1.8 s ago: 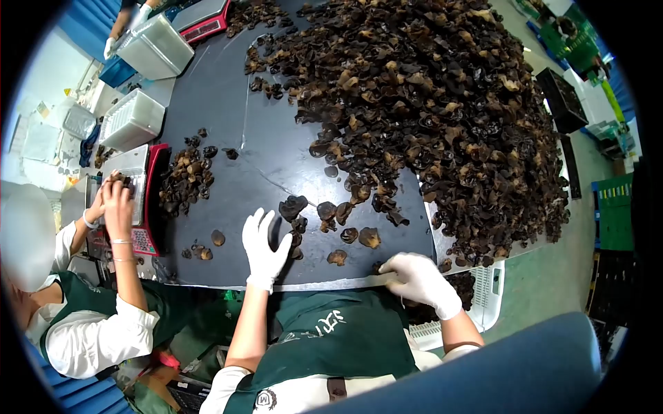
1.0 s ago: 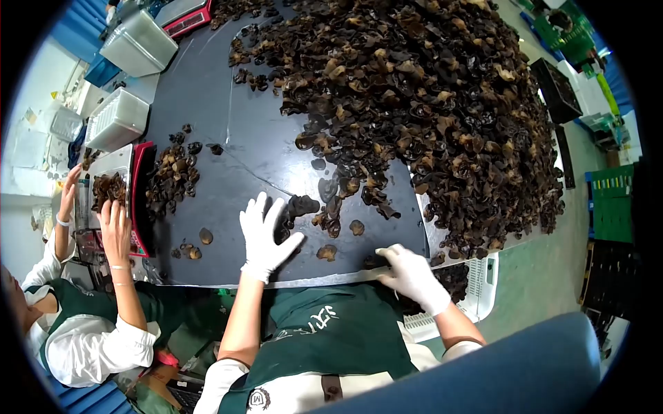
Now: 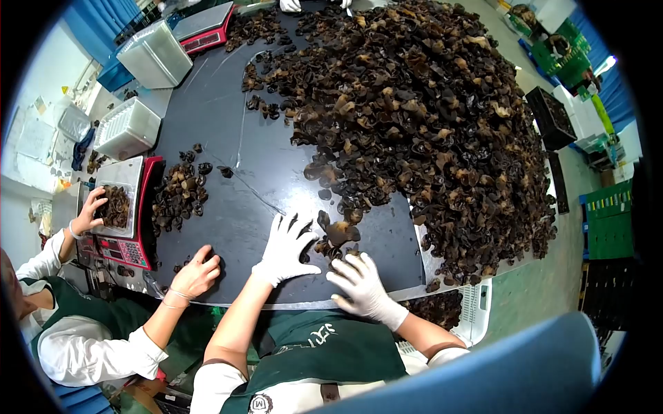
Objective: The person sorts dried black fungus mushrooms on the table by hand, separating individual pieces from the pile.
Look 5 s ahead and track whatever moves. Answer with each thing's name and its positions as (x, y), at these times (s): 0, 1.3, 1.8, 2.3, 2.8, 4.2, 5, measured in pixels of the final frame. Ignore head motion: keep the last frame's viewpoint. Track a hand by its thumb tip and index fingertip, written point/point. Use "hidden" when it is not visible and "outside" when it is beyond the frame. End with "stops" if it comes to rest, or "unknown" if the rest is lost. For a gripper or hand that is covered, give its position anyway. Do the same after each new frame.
handful of dark fungus pieces: (334, 234) hidden (244, 238) (243, 239) (230, 237) (206, 228) hidden
cluster of black and brown fungus pieces: hidden hidden hidden hidden hidden (377, 203) (343, 234)
left hand: (321, 272)/(313, 235) (289, 250)/(294, 233) (222, 259)/(208, 244) (293, 296)/(280, 273) (269, 233)/(268, 226) (322, 185)/(316, 161) (320, 177)/(315, 157)
right hand: (335, 297)/(331, 273) (313, 298)/(306, 276) (261, 274)/(245, 248) (294, 276)/(288, 253) (342, 280)/(349, 280) (359, 222)/(359, 208) (379, 234)/(380, 229)

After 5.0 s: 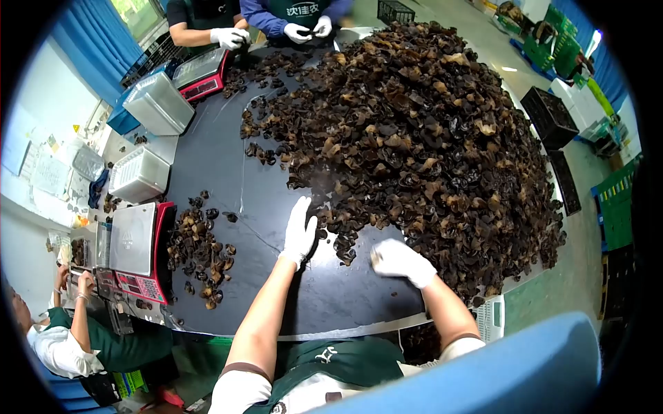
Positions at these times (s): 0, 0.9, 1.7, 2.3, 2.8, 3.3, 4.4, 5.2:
round brown fungus piece: hidden (309, 289) (309, 289) (309, 289) (309, 289) (303, 286) (315, 294) (374, 307)
left hand: (315, 218)/(309, 199) (304, 259)/(296, 242) (280, 300)/(275, 285) (282, 298)/(278, 284) (285, 294)/(279, 283) (283, 294)/(280, 283) (288, 304)/(289, 301) (319, 321)/(313, 301)
right hand: (375, 268)/(376, 262) (349, 254)/(353, 233) (329, 233)/(324, 225) (382, 311)/(378, 303) (330, 284)/(327, 282) (306, 291)/(303, 281) (300, 302)/(303, 296) (366, 318)/(365, 308)

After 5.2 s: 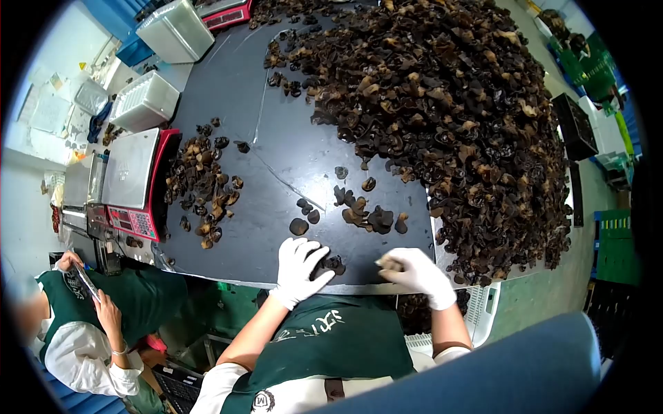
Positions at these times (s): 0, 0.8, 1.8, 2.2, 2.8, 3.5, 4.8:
cluster of black and brown fungus pieces: (368, 216) (361, 216) (229, 187) (234, 196) stops
left hand: (328, 273)/(326, 250) (358, 238)/(363, 190) (217, 198)/(211, 184) (318, 223)/(312, 210) (296, 202)/(287, 190) (219, 180)/(205, 165) (289, 217)/(286, 208)
right hand: (381, 276)/(381, 265) (366, 236)/(376, 176) (303, 172)/(299, 155) (299, 184)/(293, 170) (345, 193)/(343, 187) (328, 198)/(324, 184) (379, 267)/(379, 261)

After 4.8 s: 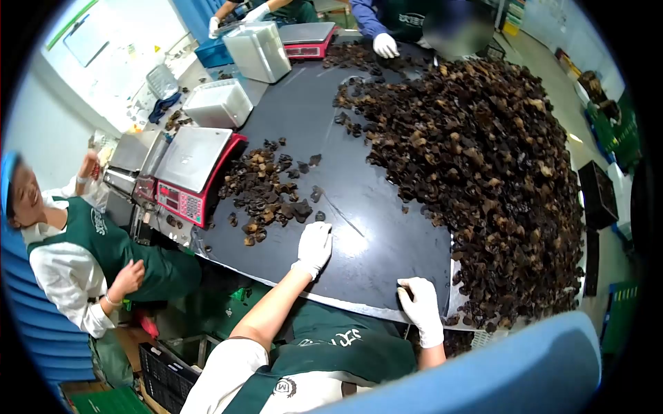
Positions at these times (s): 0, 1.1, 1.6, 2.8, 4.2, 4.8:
clump of dried black fungus: hidden hidden (478, 152) (397, 232) (373, 239) (379, 227)
left hand: (332, 235)/(331, 227) (424, 280)/(431, 253) (375, 241)/(380, 231) (348, 261)/(352, 245) (334, 270)/(334, 256) (370, 218)/(370, 203)
right hand: (401, 290)/(402, 284) (463, 292)/(467, 286) (473, 147)/(480, 141) (407, 277)/(416, 252) (378, 259)/(383, 247) (439, 296)/(431, 282)

